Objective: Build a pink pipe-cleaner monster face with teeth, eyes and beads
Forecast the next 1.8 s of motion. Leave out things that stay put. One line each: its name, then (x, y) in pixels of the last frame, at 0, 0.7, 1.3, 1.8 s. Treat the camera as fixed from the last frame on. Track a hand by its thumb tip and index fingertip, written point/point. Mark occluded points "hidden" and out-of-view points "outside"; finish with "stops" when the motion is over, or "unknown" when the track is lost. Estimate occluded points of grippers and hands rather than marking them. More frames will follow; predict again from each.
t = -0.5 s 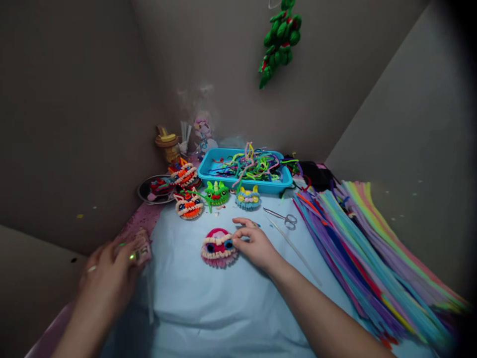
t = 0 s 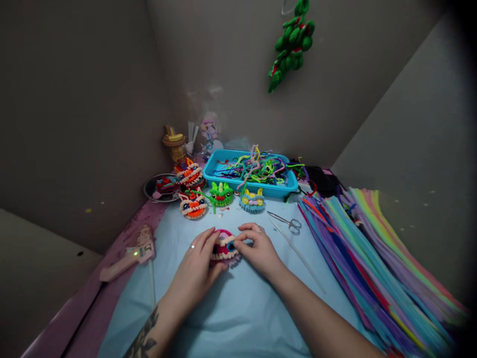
right hand: (237, 242)/(235, 244) (236, 255)/(223, 249) (235, 247)/(234, 249) (240, 242)/(240, 245)

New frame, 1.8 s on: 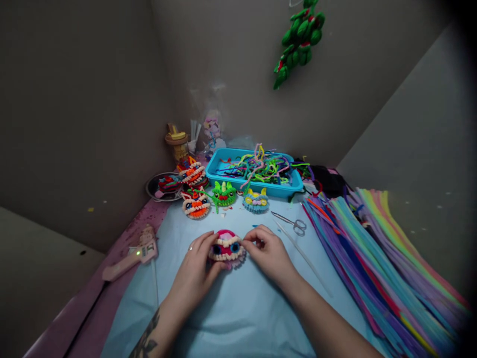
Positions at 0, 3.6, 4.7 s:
orange and green pipe-cleaner pieces: hidden (225, 205) (216, 193)
right hand: (243, 243)/(244, 246) (223, 187)/(224, 188) (258, 178)/(252, 166)

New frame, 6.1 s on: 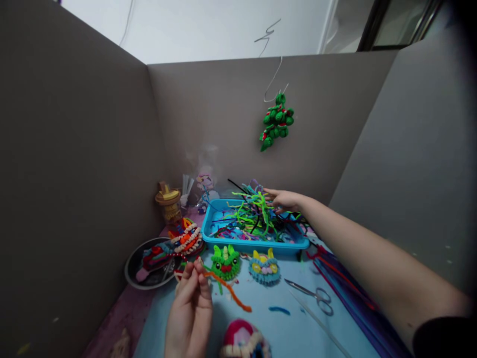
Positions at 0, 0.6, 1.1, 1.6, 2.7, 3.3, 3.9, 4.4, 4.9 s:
orange and green pipe-cleaner pieces: (220, 280) (220, 278) (225, 283) (226, 283) (229, 290) (231, 291) (233, 291) (235, 290) (242, 294)
tangle of colorful pipe-cleaner scraps: (257, 211) (234, 215) (257, 193) (255, 189) (246, 209) (248, 204) (251, 211) (250, 210) (248, 215)
left hand: (196, 279)/(190, 267) (202, 277)/(196, 266) (202, 276)/(198, 266) (202, 277)/(198, 267) (201, 280)/(198, 270) (204, 281)/(201, 270) (207, 282)/(204, 271) (211, 281)/(208, 272) (215, 282)/(211, 271)
right hand: (269, 206)/(262, 191) (252, 238)/(246, 214) (275, 197)/(269, 194) (271, 196)/(268, 192) (275, 214)/(262, 214) (262, 214)/(254, 212) (277, 228)/(271, 227) (281, 225)/(273, 222) (277, 222)/(271, 221)

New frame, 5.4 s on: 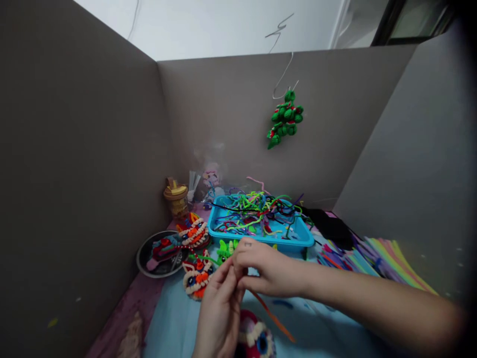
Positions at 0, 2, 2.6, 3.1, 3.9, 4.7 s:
orange and green pipe-cleaner pieces: (260, 299) hidden (233, 290) (232, 290) (240, 294) (247, 288)
tangle of colorful pipe-cleaner scraps: (256, 209) (256, 209) (256, 209) (256, 209) (261, 186) (264, 197)
red pom-pom: hidden hidden (214, 278) (211, 276) (218, 279) (225, 276)
right hand: (240, 280)/(239, 282) (222, 185)/(223, 187) (225, 177)/(224, 178) (223, 196)/(217, 198) (265, 208)/(258, 206) (256, 211)/(254, 208)

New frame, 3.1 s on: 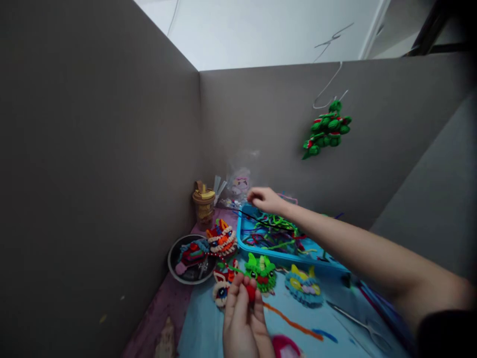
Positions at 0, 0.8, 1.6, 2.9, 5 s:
orange and green pipe-cleaner pieces: (277, 311) (286, 318) (292, 311) (290, 318) hidden
tangle of colorful pipe-cleaner scraps: (276, 226) (289, 197) (290, 208) stops
red pom-pom: (250, 291) (258, 296) (265, 294) (263, 305) hidden
left hand: (245, 291)/(239, 279) (252, 295)/(248, 281) (259, 295)/(255, 277) (262, 293)/(256, 274) unknown
right hand: (254, 204)/(246, 206) (294, 220)/(285, 217) (281, 223)/(278, 219) (292, 220)/(289, 219) (293, 200)/(289, 214)

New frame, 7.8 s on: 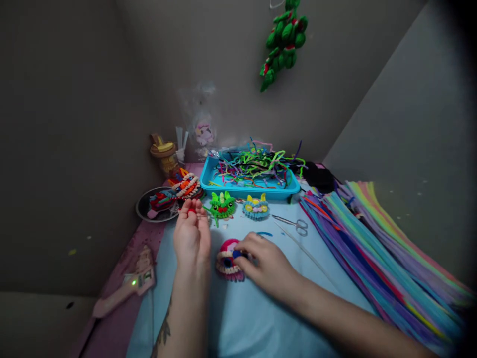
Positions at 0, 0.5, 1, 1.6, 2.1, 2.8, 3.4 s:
red pom-pom: (192, 212) (212, 236) (235, 263) stops
dark blue pom-pom: (237, 255) (244, 262) stops
left hand: (196, 211)/(189, 203) (235, 272)/(232, 261) (233, 276)/(238, 270) (226, 283)/(235, 265) (225, 284)/(235, 267) (228, 283)/(237, 269) (222, 280)/(227, 268)
right hand: (237, 254)/(232, 253) (248, 266)/(241, 258) (247, 267)/(242, 266) (255, 269)/(244, 264) (256, 270)/(242, 262) (253, 272)/(238, 264) (259, 265)/(249, 266)

